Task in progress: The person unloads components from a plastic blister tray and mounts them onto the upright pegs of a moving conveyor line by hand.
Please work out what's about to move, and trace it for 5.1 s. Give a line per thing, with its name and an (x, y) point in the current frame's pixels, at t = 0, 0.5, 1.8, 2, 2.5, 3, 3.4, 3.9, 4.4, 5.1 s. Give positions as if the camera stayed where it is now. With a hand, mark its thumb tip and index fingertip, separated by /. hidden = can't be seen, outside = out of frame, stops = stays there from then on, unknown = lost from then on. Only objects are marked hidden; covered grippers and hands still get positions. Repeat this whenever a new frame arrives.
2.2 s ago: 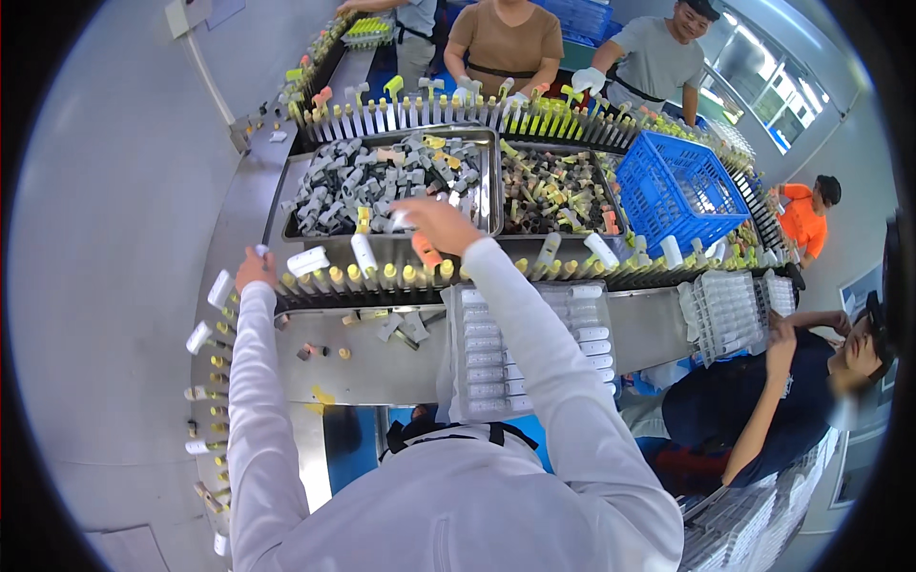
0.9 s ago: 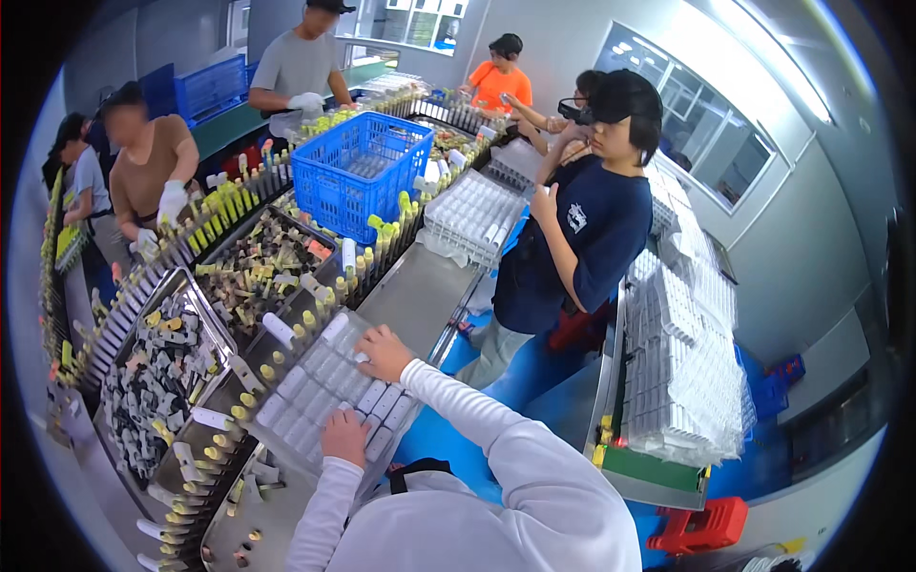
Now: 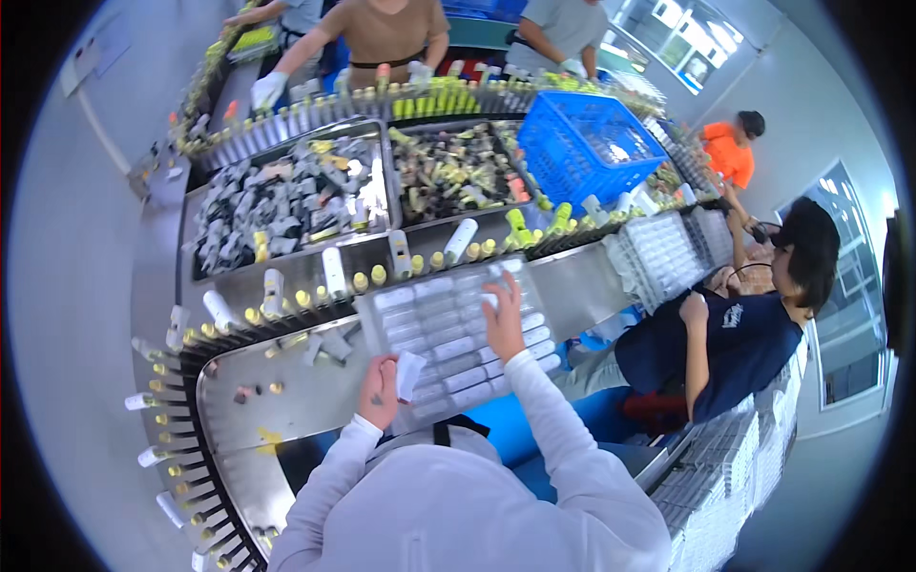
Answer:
white plastic shell: (491, 297) (494, 333) hidden hidden hidden hidden hidden hidden hidden hidden
white plastic shell: (409, 375) (344, 286) hidden hidden hidden hidden hidden hidden hidden hidden
white plastic shell: hidden hidden hidden hidden (250, 292) (211, 286) hidden hidden hidden hidden
white plastic shell: hidden hidden (510, 356) (510, 356) (463, 352) (412, 301) (199, 289) (157, 297) (197, 366) (157, 435)
left hand: (392, 370)/(395, 365) (336, 297)/(343, 274) (490, 394)/(486, 384) (483, 386)/(481, 375) (257, 301)/(242, 283) (217, 290)/(206, 300) (218, 348)/(196, 344) (233, 366)/(232, 362) (204, 369)/(216, 362) (203, 411)/(186, 439)
right hand: (489, 305)/(490, 292) (513, 327)/(499, 309) (519, 326)/(523, 307) (522, 326)/(521, 309) (470, 364)/(461, 346) (409, 307)/(408, 290) (205, 298)/(198, 296) (166, 300)/(164, 290) (206, 375)/(196, 360) (171, 428)/(152, 425)

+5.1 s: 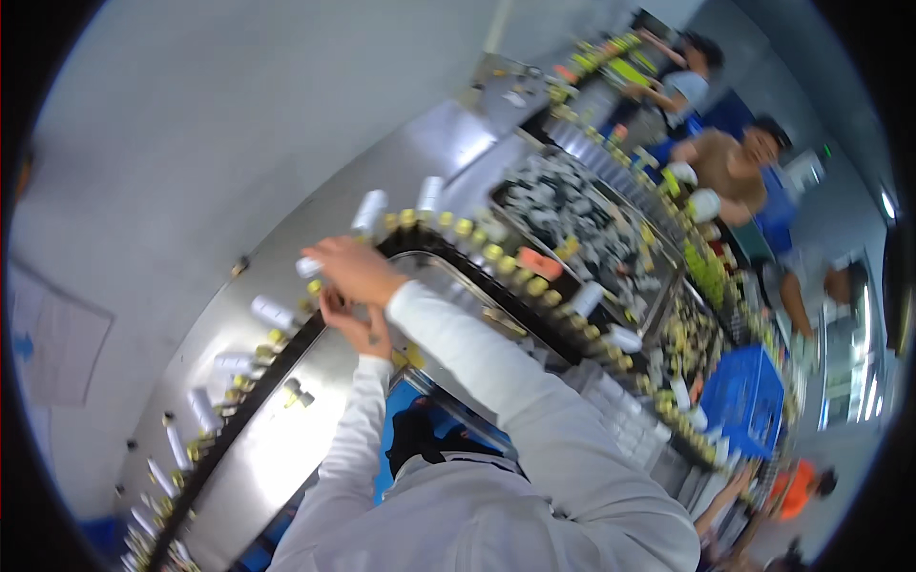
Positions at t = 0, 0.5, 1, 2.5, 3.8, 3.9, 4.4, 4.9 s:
white plastic shell: hidden (605, 390) (605, 391) (293, 287) hidden hidden hidden hidden
white plastic shell: hidden hidden (607, 475) (413, 184) hidden hidden hidden hidden
white plastic shell: hidden (624, 407) (624, 407) (624, 407) (624, 407) (620, 407) (594, 403) (439, 185)
white plastic shell: (653, 432) (653, 432) (653, 432) (653, 432) (653, 432) (653, 432) (650, 429) (602, 372)
left hand: (374, 298)/(323, 293) (565, 470)/(574, 454) (606, 399)/(611, 385) (300, 279)/(285, 293) (590, 454)/(596, 442) (620, 416)/(626, 407) (597, 411)/(594, 390) (443, 186)/(428, 182)
right hand: (326, 274)/(308, 249) (631, 461)/(646, 451) (605, 482)/(612, 471) (414, 186)/(405, 166) (630, 473)/(646, 461) (640, 453)/(655, 439) (646, 429)/(661, 424) (621, 366)/(607, 359)

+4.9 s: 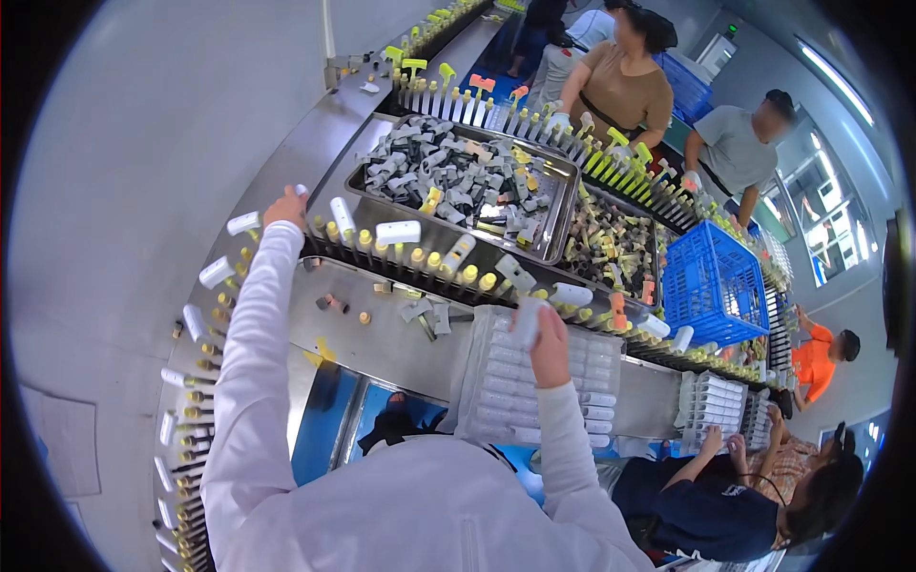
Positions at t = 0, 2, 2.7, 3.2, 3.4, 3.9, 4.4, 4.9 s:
white plastic shell: hidden (367, 276) (291, 195) (249, 208) (225, 231) hidden hidden hidden
white plastic shell: hidden (601, 377) (589, 357) (521, 252) (440, 251) hidden hidden hidden
white plastic shell: hidden hidden hidden hidden hidden (620, 436) (610, 427) (552, 377)
left hand: (302, 190)/(289, 193) (386, 299)/(379, 287) (296, 204)/(282, 192) (259, 208)/(238, 211) (235, 229)/(216, 236) (218, 296)/(180, 301) (547, 463)/(552, 454) (356, 253)/(339, 228)
right hand: (542, 309)/(524, 306) (612, 374)/(609, 368) (582, 368)/(597, 346) (523, 236)/(527, 232) (441, 231)/(454, 240) (366, 317)/(398, 263) (610, 434)/(612, 420) (559, 377)/(556, 368)

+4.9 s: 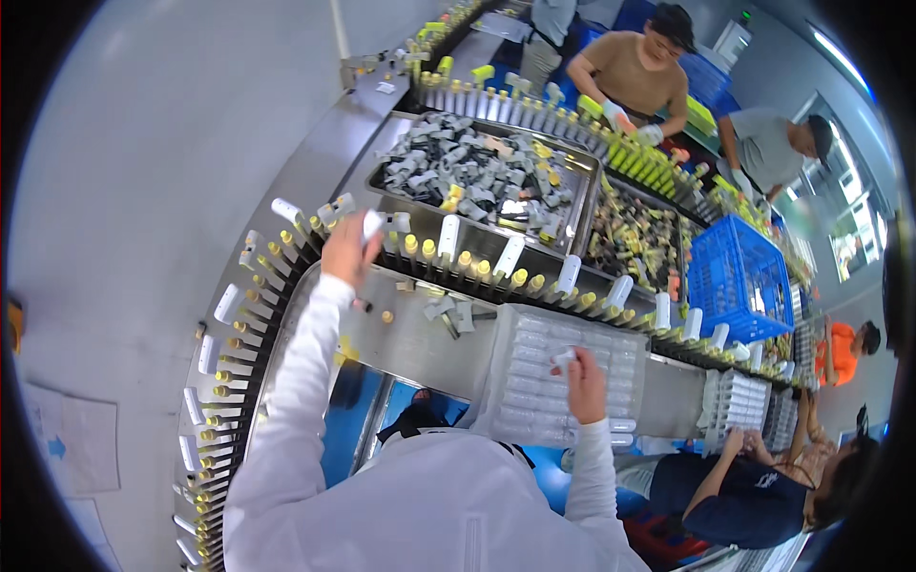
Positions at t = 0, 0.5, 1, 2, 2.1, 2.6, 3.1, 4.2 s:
white plastic shell: (372, 225) (371, 181) hidden hidden hidden hidden hidden hidden
white plastic shell: (564, 360) (479, 319) (322, 200) hidden hidden hidden hidden hidden
white plastic shell: hidden hidden hidden hidden hidden (619, 431) (582, 274) hidden
white plastic shell: hidden hidden hidden hidden hidden (602, 446) (523, 403) (533, 360)
left hand: (383, 239)/(368, 216) (372, 188)/(357, 187) (405, 298)/(396, 284) (523, 416)/(524, 406) (557, 451)/(564, 438) (589, 453)/(588, 437) (523, 408)/(528, 396) (542, 366)/(538, 351)
right hand: (573, 363)/(570, 354) (490, 309)/(480, 304) (324, 202)/(332, 205) (635, 398)/(635, 390) (624, 425)/(625, 416) (620, 438)/(633, 424) (582, 281)/(594, 284) (614, 452)/(629, 438)

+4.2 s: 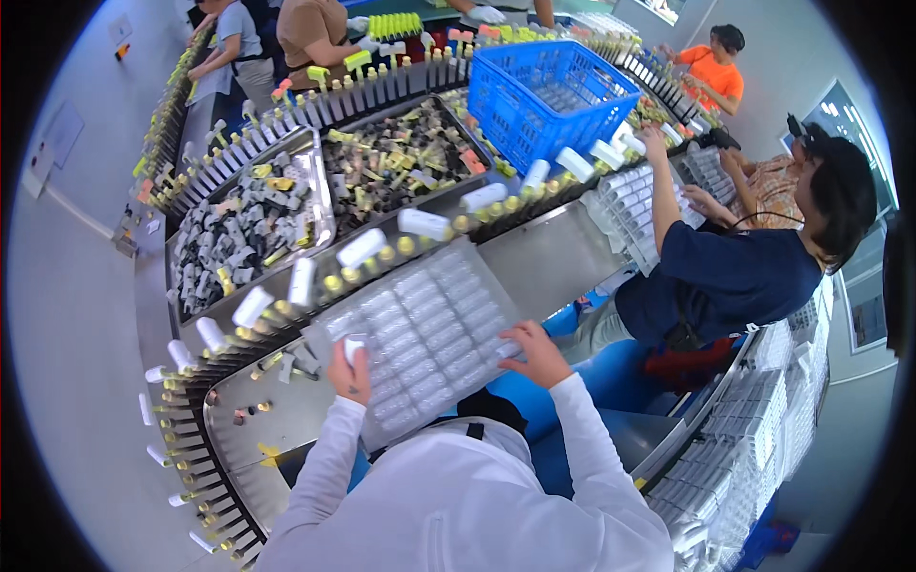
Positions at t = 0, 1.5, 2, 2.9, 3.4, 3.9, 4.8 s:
clear plastic blister tray: (418, 337) (464, 321) (616, 344) hidden hidden hidden hidden
white plastic shell: (353, 350) (297, 358) (410, 277) (459, 297) (445, 290) (417, 297) (417, 301)
white plastic shell: (508, 349) (590, 306) (719, 384) (576, 345) (506, 323) (556, 248) (494, 291)
left hand: (361, 350)/(354, 338) (302, 366)/(290, 331) (396, 283)/(400, 267) (460, 301)/(454, 288) (451, 295)/(448, 284) (420, 305)/(408, 291) (421, 301)/(409, 288)
right hand: (504, 364)/(506, 341) (569, 312)/(574, 298) (694, 387)/(702, 373) (731, 541)/(730, 550) (492, 333)/(504, 312) (538, 246)/(555, 236) (471, 318)/(479, 294)

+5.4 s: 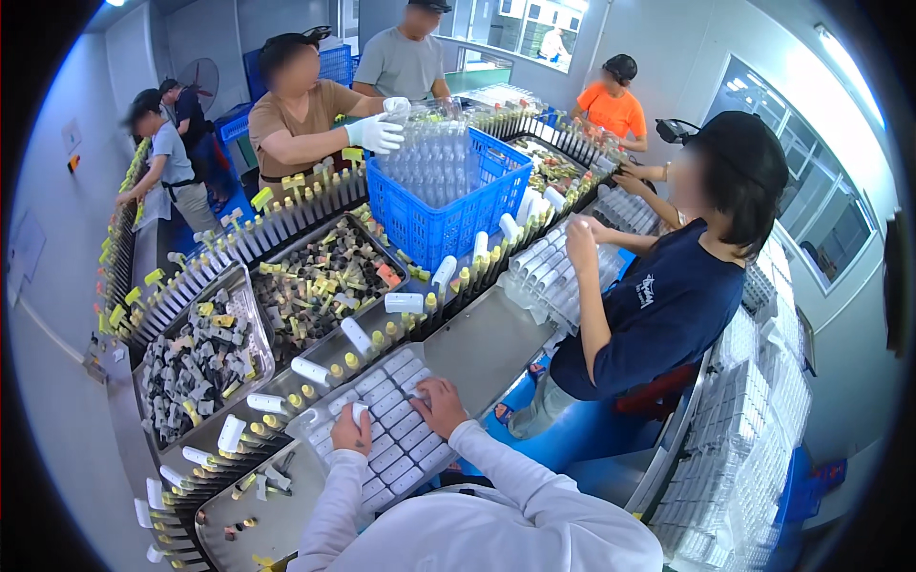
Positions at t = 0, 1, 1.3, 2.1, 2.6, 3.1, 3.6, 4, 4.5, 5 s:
white plastic shell: (359, 412) (360, 414) (362, 414) (359, 415) (434, 319) hidden hidden hidden hidden hidden
white plastic shell: (418, 392) (423, 398) (417, 405) (416, 403) (410, 408) (409, 411) (423, 402) (481, 289) (418, 298) hidden
left hand: (363, 413)/(353, 404) (366, 415)/(354, 406) (369, 416)/(356, 406) (366, 417)/(353, 408) (438, 324)/(426, 316) (425, 291)/(412, 291) (369, 364)/(347, 347) (358, 432)/(350, 426) (359, 431)/(351, 422) (361, 450)/(355, 445)
right hand: (415, 402)/(419, 389) (417, 411)/(422, 392) (410, 414)/(417, 395) (410, 412)/(417, 394) (404, 418)/(409, 399) (404, 422)/(408, 401) (417, 403)/(419, 394) (470, 300)/(476, 280) (411, 312)/(408, 295) (378, 388)/(369, 356)

